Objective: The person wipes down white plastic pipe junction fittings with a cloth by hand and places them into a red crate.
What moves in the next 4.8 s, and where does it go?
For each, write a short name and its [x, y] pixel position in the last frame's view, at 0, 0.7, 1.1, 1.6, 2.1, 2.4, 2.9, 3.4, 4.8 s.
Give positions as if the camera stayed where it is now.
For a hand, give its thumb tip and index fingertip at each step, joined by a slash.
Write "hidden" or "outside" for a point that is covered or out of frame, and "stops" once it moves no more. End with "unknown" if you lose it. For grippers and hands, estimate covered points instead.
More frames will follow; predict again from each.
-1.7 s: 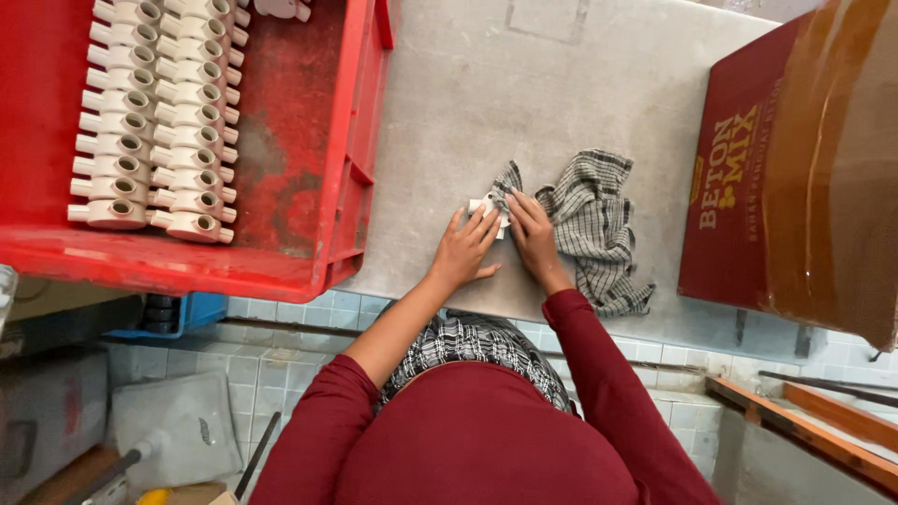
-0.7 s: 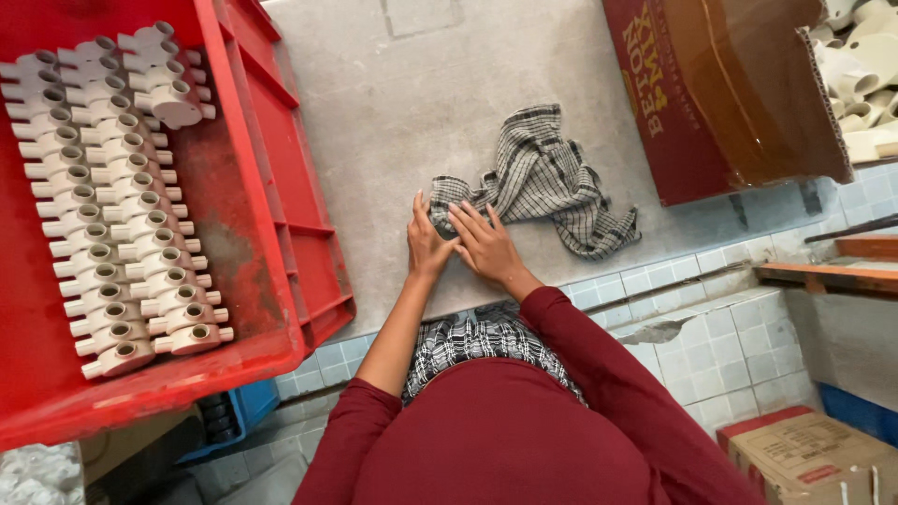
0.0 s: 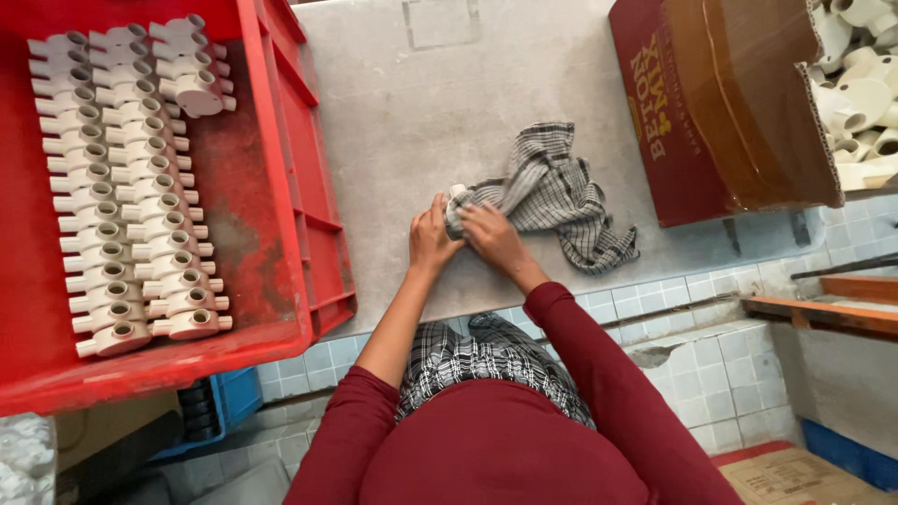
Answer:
right hand: [461, 231]/[457, 220] [485, 208]/[482, 190] [483, 204]/[480, 193] [476, 207]/[471, 186] [459, 242]/[450, 225] [464, 241]/[451, 225] [469, 242]/[456, 226] [505, 221]/[503, 215] [466, 206]/[465, 201]

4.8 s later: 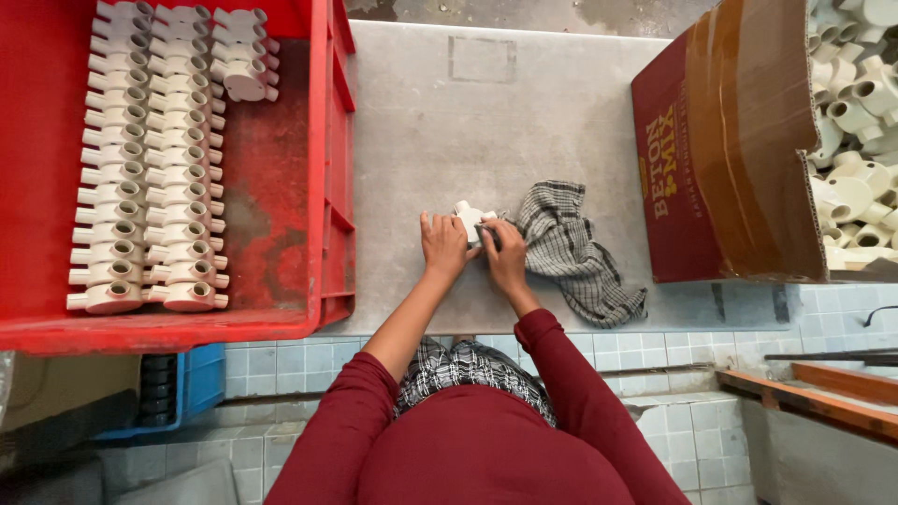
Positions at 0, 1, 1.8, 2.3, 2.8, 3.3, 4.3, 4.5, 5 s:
white plastic pipe junction fitting: [470, 223] [476, 229] [470, 231] [459, 227] [457, 232] [462, 230] [462, 221] [453, 231] [456, 221]
black and white checked cloth: [571, 251] [579, 246] [565, 245] [555, 239] [547, 234] [548, 230] [570, 237] [530, 237] [562, 234]
left hand: [477, 250]/[453, 218] [472, 250]/[467, 218] [468, 253]/[462, 218] [464, 260]/[448, 211] [462, 259]/[439, 207] [460, 259]/[439, 210] [464, 249]/[439, 214] [462, 253]/[442, 220] [466, 255]/[429, 215]
right hand: [481, 230]/[481, 226] [508, 255]/[502, 242] [498, 256]/[490, 248] [472, 257]/[462, 239] [486, 237]/[470, 230] [481, 217]/[470, 200] [526, 232]/[524, 225] [459, 228]/[454, 221] [526, 228]/[524, 214]

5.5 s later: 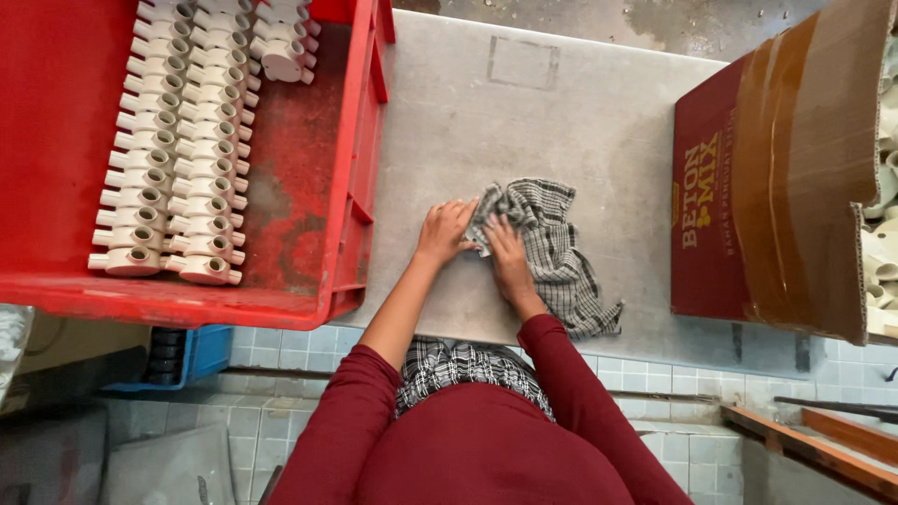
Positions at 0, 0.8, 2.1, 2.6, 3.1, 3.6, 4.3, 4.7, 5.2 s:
white plastic pipe junction fitting: [480, 234] [487, 229] [489, 225] [498, 218] [476, 241] [473, 243] [474, 234] [476, 238] [487, 241]
black and white checked cloth: [547, 250] [553, 277] [586, 273] [584, 270] [559, 265] [550, 249] [547, 261] [550, 272] [564, 281]
left hand: [474, 249]/[476, 202] [486, 258]/[485, 211] [515, 234]/[497, 200] [508, 236]/[493, 192] [485, 263]/[472, 216] [483, 258]/[473, 216] [474, 253]/[469, 227] [477, 254]/[472, 224] [486, 264]/[474, 220]
right hand: [489, 244]/[482, 225] [496, 256]/[497, 248] [537, 258]/[544, 242] [542, 244]/[546, 239] [492, 251]/[487, 239] [476, 248]/[476, 230] [466, 256]/[465, 249] [474, 261]/[471, 249] [508, 271]/[505, 255]

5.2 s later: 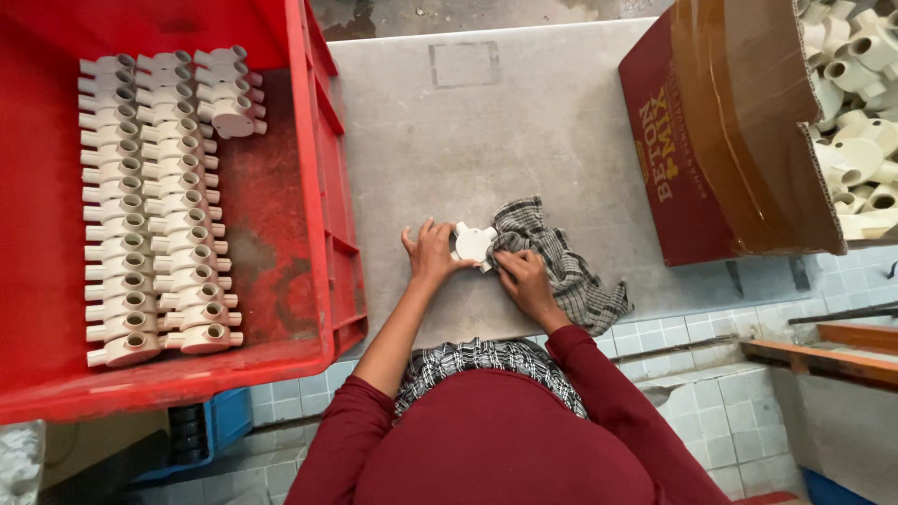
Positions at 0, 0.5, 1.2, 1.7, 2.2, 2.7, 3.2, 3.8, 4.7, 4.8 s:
black and white checked cloth: [556, 265] [552, 259] [548, 246] [547, 246] [538, 237] [527, 231] [533, 236] stops
right hand: [500, 268]/[493, 253] [500, 266]/[489, 249] [496, 241]/[486, 229] [476, 235]/[471, 229] [471, 232]/[467, 226] [448, 238]/[452, 238] [469, 221]/[473, 229] [469, 217]/[475, 225] [484, 251]/[478, 247] [494, 241]/[490, 236]

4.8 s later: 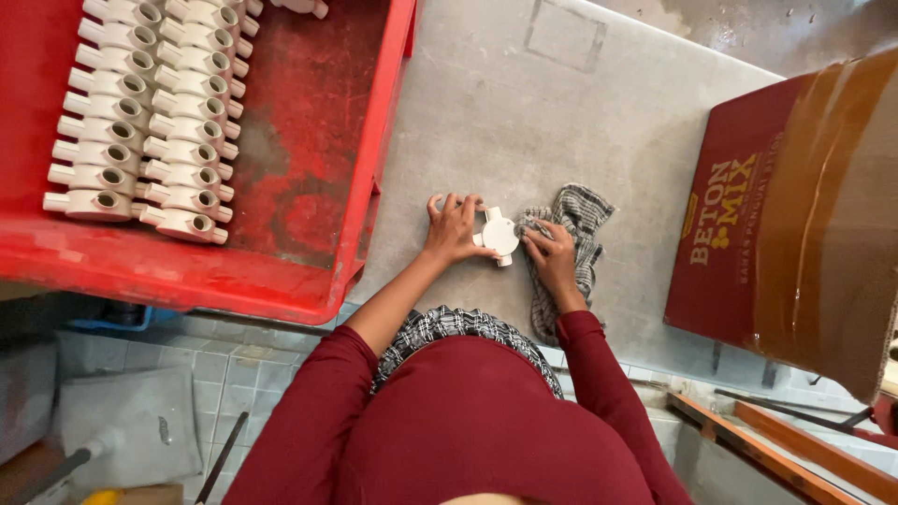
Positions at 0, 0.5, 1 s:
black and white checked cloth: [571, 247] [590, 269] [600, 275]
right hand: [525, 236]/[523, 229] [529, 266]/[529, 261] [542, 243]/[541, 236]

